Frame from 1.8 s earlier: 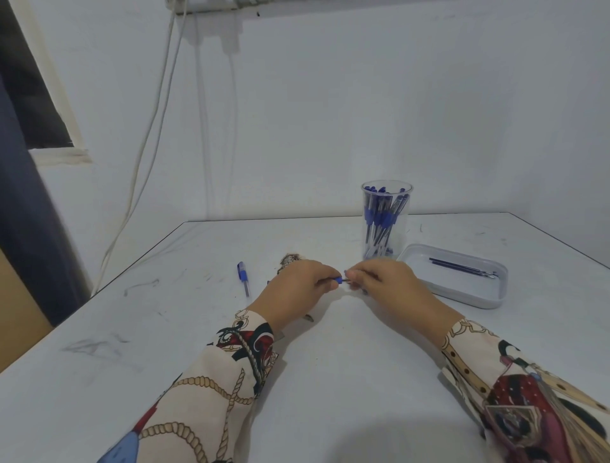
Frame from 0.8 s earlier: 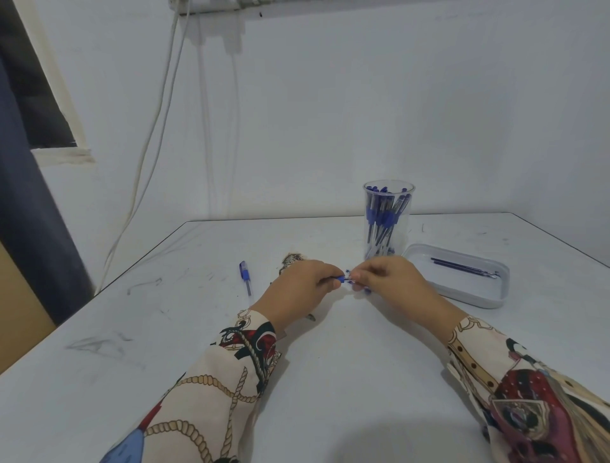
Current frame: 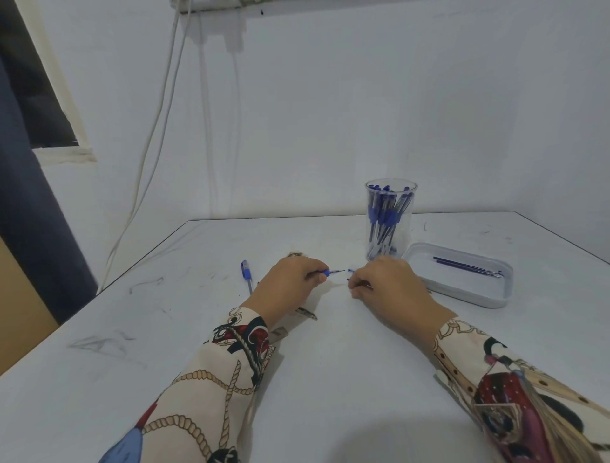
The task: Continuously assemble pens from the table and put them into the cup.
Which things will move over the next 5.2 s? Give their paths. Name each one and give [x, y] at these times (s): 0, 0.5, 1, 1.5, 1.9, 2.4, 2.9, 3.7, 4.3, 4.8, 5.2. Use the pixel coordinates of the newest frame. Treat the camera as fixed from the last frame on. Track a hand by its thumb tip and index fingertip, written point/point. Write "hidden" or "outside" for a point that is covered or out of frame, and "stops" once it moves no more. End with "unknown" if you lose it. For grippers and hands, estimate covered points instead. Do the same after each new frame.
clear pen with blue grip: [325, 273] [337, 276] [320, 272] [319, 271] [325, 273] [339, 269] [353, 274] [341, 265] [343, 270] stops
blue ink refill: [338, 271] [345, 276] [363, 268] [373, 275] [373, 277] hidden hidden hidden hidden hidden hidden
blue ink refill: [466, 267] [466, 267] [466, 267] [466, 267] [466, 267] [460, 265] [455, 264] [397, 252] [384, 263] [372, 266] [362, 269]
left hand: [321, 270]/[329, 270] [334, 273]/[341, 271] [316, 269]/[323, 272] [313, 269]/[320, 272] [320, 271]/[326, 273] [331, 264]/[341, 257] [347, 270]/[356, 261] [333, 261]/[344, 248] [334, 266]/[348, 256] stops
right hand: [350, 280]/[344, 279] [348, 285]/[347, 272] [384, 259]/[379, 258] [392, 268]/[388, 274] [391, 271]/[388, 275] [444, 248]/[433, 246] [468, 271]/[461, 275] [403, 249]/[387, 247] [390, 256]/[375, 257] [377, 267]/[372, 260] [374, 270]/[369, 261]

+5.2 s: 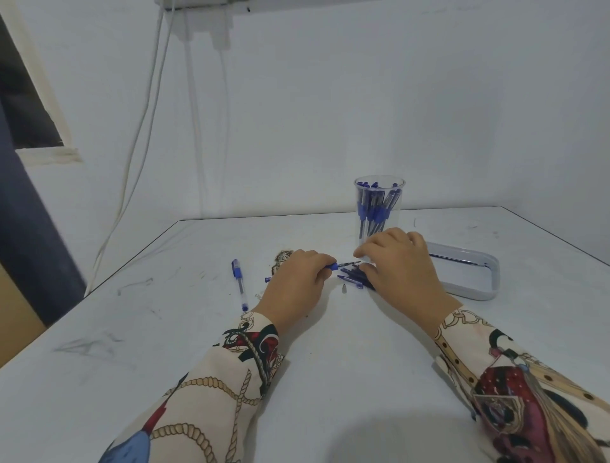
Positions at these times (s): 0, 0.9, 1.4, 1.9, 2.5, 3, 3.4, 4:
clear pen with blue grip: [334, 266] [324, 263] [328, 263] [332, 262] [334, 261] [336, 262] [336, 262] [321, 268]
blue ink refill: [348, 264] [336, 261] [341, 260] hidden hidden hidden hidden hidden
small silver pen tip: [344, 288] [351, 257] [348, 259] [343, 261] [344, 259] [344, 260] [340, 263] [333, 266]
left hand: [325, 262]/[334, 255] [317, 257]/[324, 252] [321, 259]/[329, 252] [326, 259]/[334, 253] [327, 258]/[335, 251] [329, 259]/[336, 252] [330, 260]/[337, 251] [313, 262]/[321, 259]
right hand: [363, 266]/[358, 257] [355, 252]/[352, 250] [353, 254]/[349, 251] [348, 249]/[345, 258] [353, 242]/[351, 269] [348, 246]/[346, 265] [346, 252]/[346, 265] [348, 270]/[346, 270]

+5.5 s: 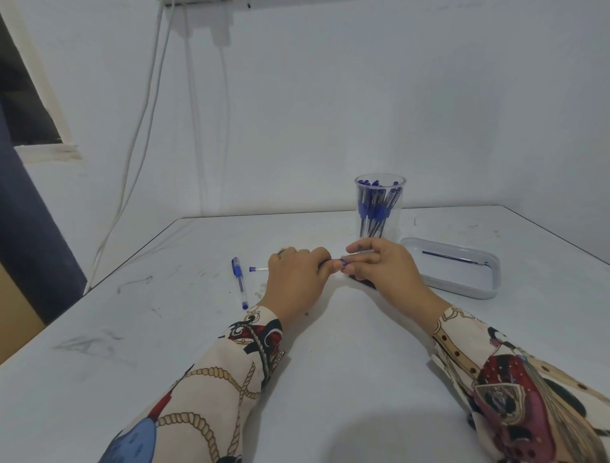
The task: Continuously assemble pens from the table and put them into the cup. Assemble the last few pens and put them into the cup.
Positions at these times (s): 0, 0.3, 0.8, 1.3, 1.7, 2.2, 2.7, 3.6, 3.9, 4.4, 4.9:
clear pen with blue grip: [322, 264] [333, 263] [323, 240] [347, 133] [371, 196] hidden hidden hidden hidden hidden hidden
clear pen with blue grip: [240, 282] [240, 282] [240, 282] [240, 282] [240, 282] hidden hidden [324, 275] [325, 272] [311, 267] [326, 272]
clear pen cap with blue clip: [346, 263] [344, 262] [335, 235] [336, 111] hidden hidden hidden hidden hidden hidden hidden
clear pen cap with blue clip: [235, 264] [235, 264] [235, 264] [235, 264] [235, 264] hidden hidden [339, 269] [341, 268] [342, 279] [343, 281]
left hand: [337, 255]/[328, 264] [329, 255]/[334, 255] [317, 242]/[328, 233] [342, 130]/[340, 101] [362, 169]/[370, 174] [302, 211]/[303, 205] [243, 266]/[243, 265] [335, 269]/[329, 276] [336, 268]/[336, 265] [302, 267]/[312, 265] [324, 267]/[327, 264]
right hand: [344, 269]/[347, 253] [347, 270]/[353, 255] [360, 245]/[367, 237] [366, 224]/[405, 196] [368, 222]/[403, 195] [372, 226]/[403, 204] [359, 255]/[360, 227] [343, 267]/[336, 267] [343, 267]/[336, 265] [346, 276]/[348, 276] [341, 263]/[339, 269]

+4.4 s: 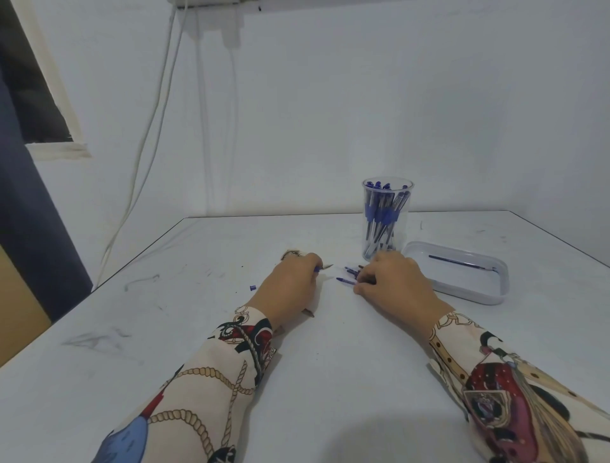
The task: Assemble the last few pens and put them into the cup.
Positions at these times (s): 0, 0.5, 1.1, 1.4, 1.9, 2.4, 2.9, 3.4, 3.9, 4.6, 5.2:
clear pen with blue grip: [317, 269] [333, 274] [337, 270] [336, 269] [336, 268] [336, 268] [334, 266] [327, 265] [328, 266] [335, 269] [298, 259]
blue ink refill: hidden hidden hidden hidden hidden hidden hidden [339, 265] [339, 266] [346, 270] [372, 263]
small silver pen tip: [328, 266] [335, 268] [345, 270] [345, 270] [345, 269] [347, 268] [349, 267] hidden hidden [370, 295] [370, 295]
left hand: [308, 269]/[318, 267] [331, 269]/[334, 267] [332, 266]/[333, 267] [333, 263]/[333, 266] [332, 261]/[334, 262] [331, 261]/[333, 263] [329, 260]/[330, 266] [321, 259]/[323, 266] [322, 261]/[323, 266] [332, 264]/[333, 267] [296, 255]/[300, 253]
right hand: [352, 279]/[355, 278] [347, 265]/[345, 271] [346, 266]/[345, 273] [347, 257]/[342, 263] [344, 261]/[345, 266] [342, 268]/[344, 261] [348, 267]/[347, 261] [368, 286]/[366, 284] [366, 291]/[363, 279] [350, 263]/[343, 256] [397, 254]/[390, 257]

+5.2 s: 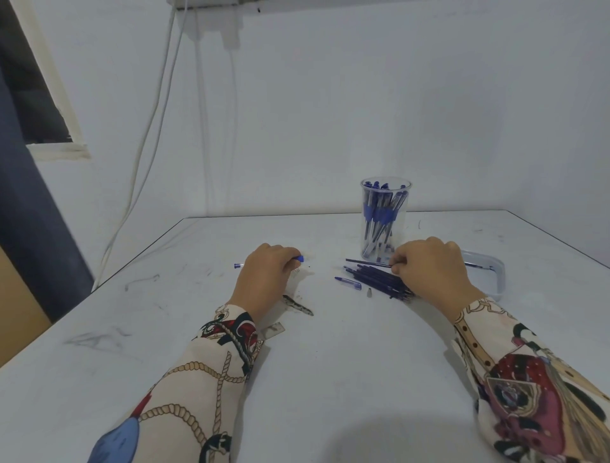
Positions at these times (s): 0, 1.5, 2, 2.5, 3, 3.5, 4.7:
clear pen with blue grip: [297, 259] [324, 269] [345, 268] [346, 270] [333, 263] [326, 258] [327, 259]
blue ink refill: [371, 263] [371, 282] hidden hidden hidden hidden hidden
blue ink refill: [474, 264] [474, 264] [440, 257] [436, 264] [407, 238] [369, 253] [367, 256]
left hand: [295, 254]/[300, 252] [320, 265]/[324, 265] [340, 263]/[344, 263] [341, 266]/[344, 265] [330, 257]/[334, 251] [319, 255]/[330, 244] [321, 255]/[330, 246]
right hand: [395, 253]/[389, 256] [379, 269]/[381, 273] [462, 269]/[452, 274] [462, 268]/[452, 272] [434, 240]/[426, 239] [385, 242]/[378, 247] [382, 244]/[374, 249]

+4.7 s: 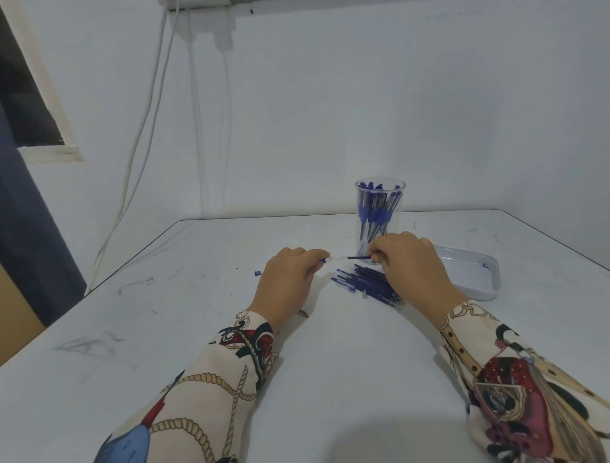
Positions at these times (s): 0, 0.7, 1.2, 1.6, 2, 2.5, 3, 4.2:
blue ink refill: [360, 258] [348, 263] [335, 261] [338, 262] [341, 262] hidden hidden hidden
small silver pen tip: [364, 294] [364, 294] [363, 293] [358, 258] [349, 260] [342, 261] [344, 260] hidden
left hand: [316, 257]/[325, 248] [330, 260]/[330, 254] [320, 259]/[321, 255] [322, 259]/[324, 254] [326, 258]/[327, 254] stops
right hand: [377, 245]/[368, 250] [354, 265]/[350, 261] [358, 281]/[361, 276] [361, 256]/[358, 254] [349, 257]/[350, 252] [347, 257]/[347, 254] [349, 252]/[347, 258] [346, 247]/[344, 263]

